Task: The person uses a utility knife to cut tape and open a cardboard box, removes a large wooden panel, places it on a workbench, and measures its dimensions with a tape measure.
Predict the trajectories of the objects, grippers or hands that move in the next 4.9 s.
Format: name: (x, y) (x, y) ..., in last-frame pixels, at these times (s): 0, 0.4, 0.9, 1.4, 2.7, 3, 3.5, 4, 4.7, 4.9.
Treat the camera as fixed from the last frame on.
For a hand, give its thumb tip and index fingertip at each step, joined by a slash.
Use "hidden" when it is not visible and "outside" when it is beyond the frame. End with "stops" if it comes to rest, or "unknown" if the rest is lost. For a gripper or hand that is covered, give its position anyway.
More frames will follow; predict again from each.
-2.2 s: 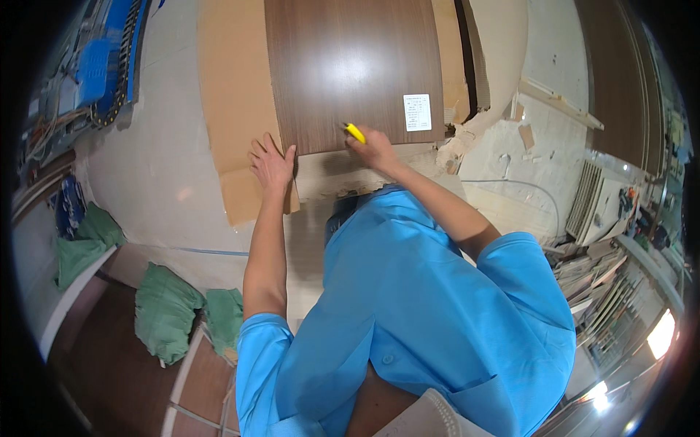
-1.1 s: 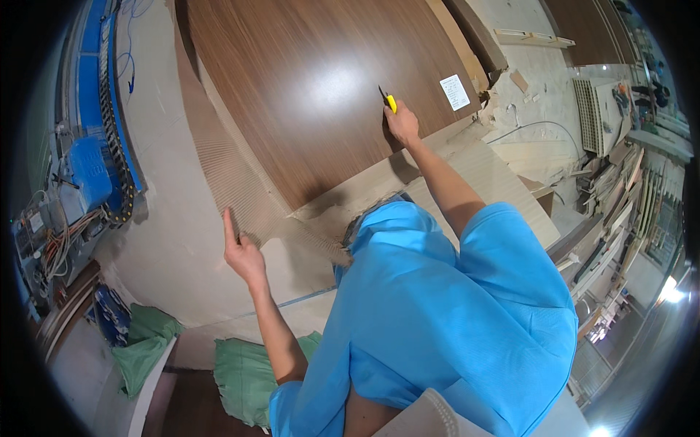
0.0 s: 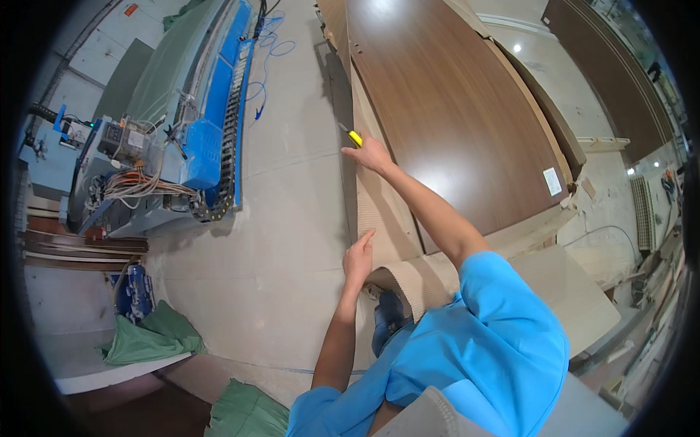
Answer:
yellow utility knife: (354, 138) (330, 165) (334, 184) (346, 60) outside outside outside outside (278, 9) (294, 8)
brown corrugated cardboard wrapping: (370, 180) (352, 137) (350, 116) (328, 46) outside outside outside outside stops
left hand: (369, 241)/(371, 227) (370, 263)/(370, 243) (302, 217)/(320, 215) (262, 102)/(270, 106) outside outside outside outside outside outside
right hand: (349, 152)/(360, 144) (336, 172)/(340, 162) (337, 186)/(342, 175) (338, 58)/(344, 68) outside outside outside outside (277, 11)/(287, 9) (290, 7)/(296, 9)

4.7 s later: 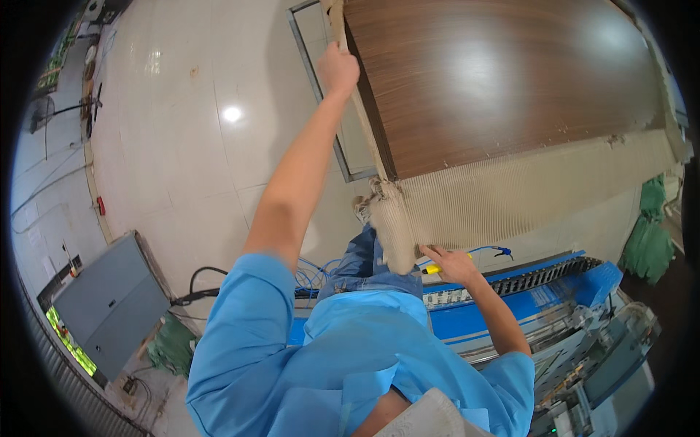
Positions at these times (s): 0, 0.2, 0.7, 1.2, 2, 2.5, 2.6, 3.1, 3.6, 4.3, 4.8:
yellow utility knife: (432, 269) (418, 233) (424, 210) (448, 159) (376, 261) (487, 253) (495, 246) (498, 247) (465, 334) (504, 360) (488, 390)
brown corrugated cardboard wrapping: (514, 197) (515, 188) (521, 185) (537, 181) (410, 200) stops
blue air blow gun with hose: (503, 251) (503, 251) (503, 251) (503, 251) (503, 251) (503, 251) (503, 251) (488, 263) (466, 360) (477, 393) (454, 403)
left hand: (348, 57)/(336, 49) (325, 72)/(328, 71) (327, 4)/outside (323, 19)/(323, 25) (398, 258)/(393, 256) (481, 248)/(478, 242) (488, 244)/(486, 235) (483, 240)/(484, 236) (461, 338)/(460, 332) (500, 365)/(499, 360) (485, 391)/(488, 386)
right hand: (441, 269)/(426, 247) (420, 243)/(411, 228) (414, 220)/(408, 209) (440, 143)/(441, 133) (361, 273)/(362, 269) (421, 257)/(423, 250) (429, 252)/(431, 246) (450, 282)/(444, 280) (456, 348)/(438, 341) (461, 393)/(464, 386) (444, 401)/(447, 398)

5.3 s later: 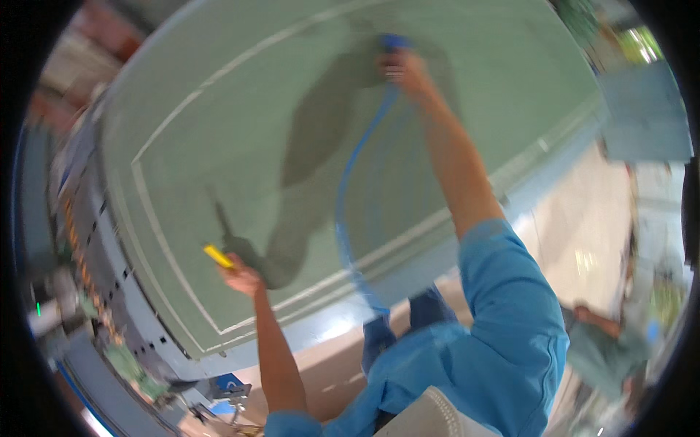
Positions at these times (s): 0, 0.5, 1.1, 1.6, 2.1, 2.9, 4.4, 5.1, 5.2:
yellow utility knife: (218, 257) (238, 233) (445, 56) (448, 55) (447, 59) (419, 108) (188, 250) (181, 250) (180, 248)
blue air blow gun with hose: (394, 49) (562, 192) (589, 120) (538, 18) (527, 8) (522, 149) outside outside (534, 21)
left hand: (228, 252)/(227, 256) (251, 230)/(244, 237) (453, 65)/(442, 66) (458, 60)/(447, 58) (456, 61)/(443, 59) (426, 114)/(410, 116) (193, 245)/(203, 247) (186, 245)/(197, 246) (184, 244)/(194, 244)
right hand: (397, 64)/(388, 68) (569, 195)/(563, 198) (583, 118)/(578, 118) (535, 21)/(530, 21) (526, 11)/(521, 10) (531, 144)/(528, 154) outside/(345, 2) outside/(504, 6) (524, 20)/(524, 28)

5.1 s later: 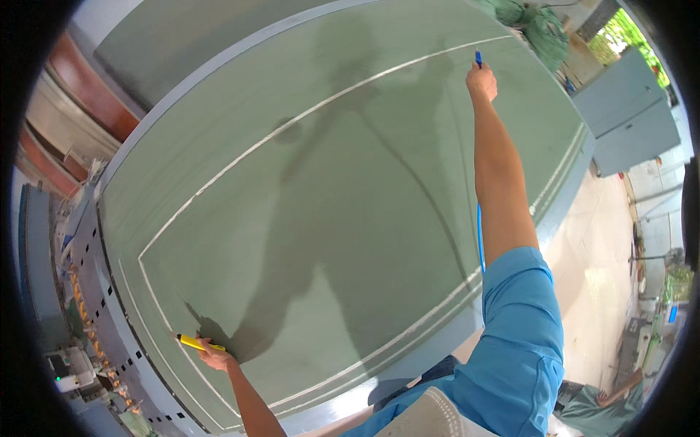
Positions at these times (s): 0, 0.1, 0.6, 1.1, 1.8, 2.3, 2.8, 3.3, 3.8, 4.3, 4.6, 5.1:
yellow utility knife: (195, 343) (194, 342) (196, 340) (330, 374) outside outside outside outside outside stops
blue air blow gun with hose: (478, 60) (509, 79) (452, 238) (470, 273) (396, 381) (378, 396) outside stops
left hand: (199, 340)/(209, 339) (197, 339)/(206, 337) (194, 326)/(204, 324) (321, 353)/(327, 352) (427, 433)/outside outside outside outside outside outside outside outside
right hand: (476, 64)/(481, 68) (502, 81)/(502, 88) (498, 259)/(492, 261) (510, 327)/(499, 328) outside (377, 432)/(377, 430) outside outside outside outside outside outside

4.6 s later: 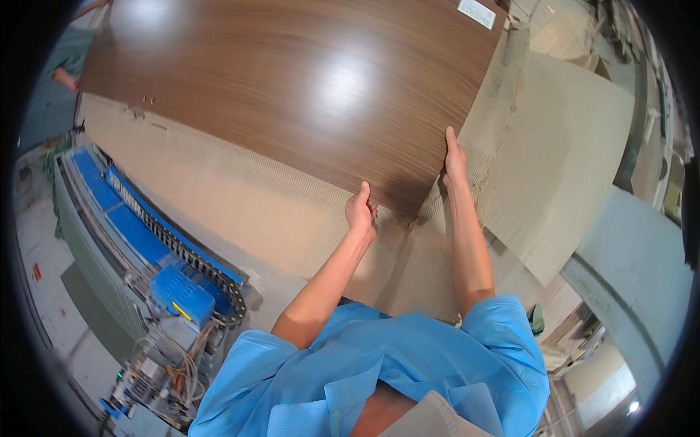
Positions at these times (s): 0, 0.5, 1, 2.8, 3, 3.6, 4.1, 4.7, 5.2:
large brown wooden panel: (279, 71) (278, 51) (220, 106) (90, 157) (91, 168) (86, 187) (86, 197) (89, 207) (96, 213)
left hand: (363, 182)/(367, 199) (361, 182)/(375, 182) (255, 276)/(279, 259) (114, 249)/(125, 239) (105, 252)/(117, 245) (105, 261)/(115, 254) (103, 266)/(113, 260) (101, 274)/(104, 279) (100, 254)/(103, 242)
right hand: (451, 128)/(443, 139) (468, 90)/(451, 96) (418, 117)/(400, 117) (90, 134)/(97, 127) (88, 139)/(94, 134) (74, 170)/(81, 162) (70, 184)/(77, 176) (67, 199)/(73, 192) (78, 205)/(87, 199)

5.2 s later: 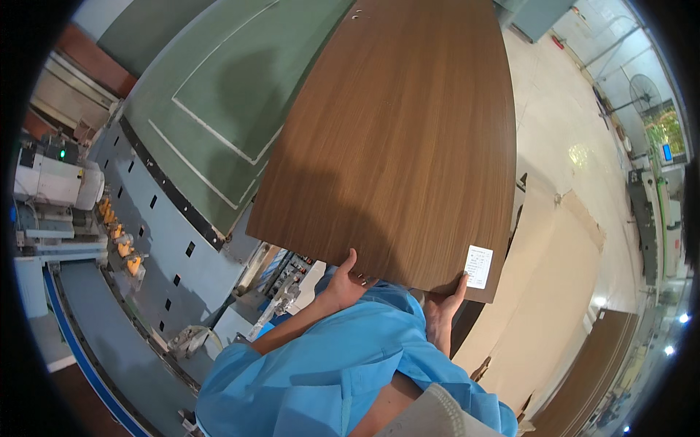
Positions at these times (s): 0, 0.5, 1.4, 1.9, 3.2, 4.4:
large brown wooden panel: (399, 131) (389, 132) (353, 124) (317, 105) (265, 90) outside
left hand: (350, 250)/(368, 250) (333, 240)/(348, 246) (279, 218)/(293, 222) (241, 206)/(251, 207) (171, 194)/(182, 196) (403, 57)/(398, 54)
right hand: (469, 276)/(457, 266) (446, 273)/(429, 269) (428, 227)/(416, 232) (386, 220)/(376, 230) (277, 126)/(276, 140) (534, 72)/(530, 75)

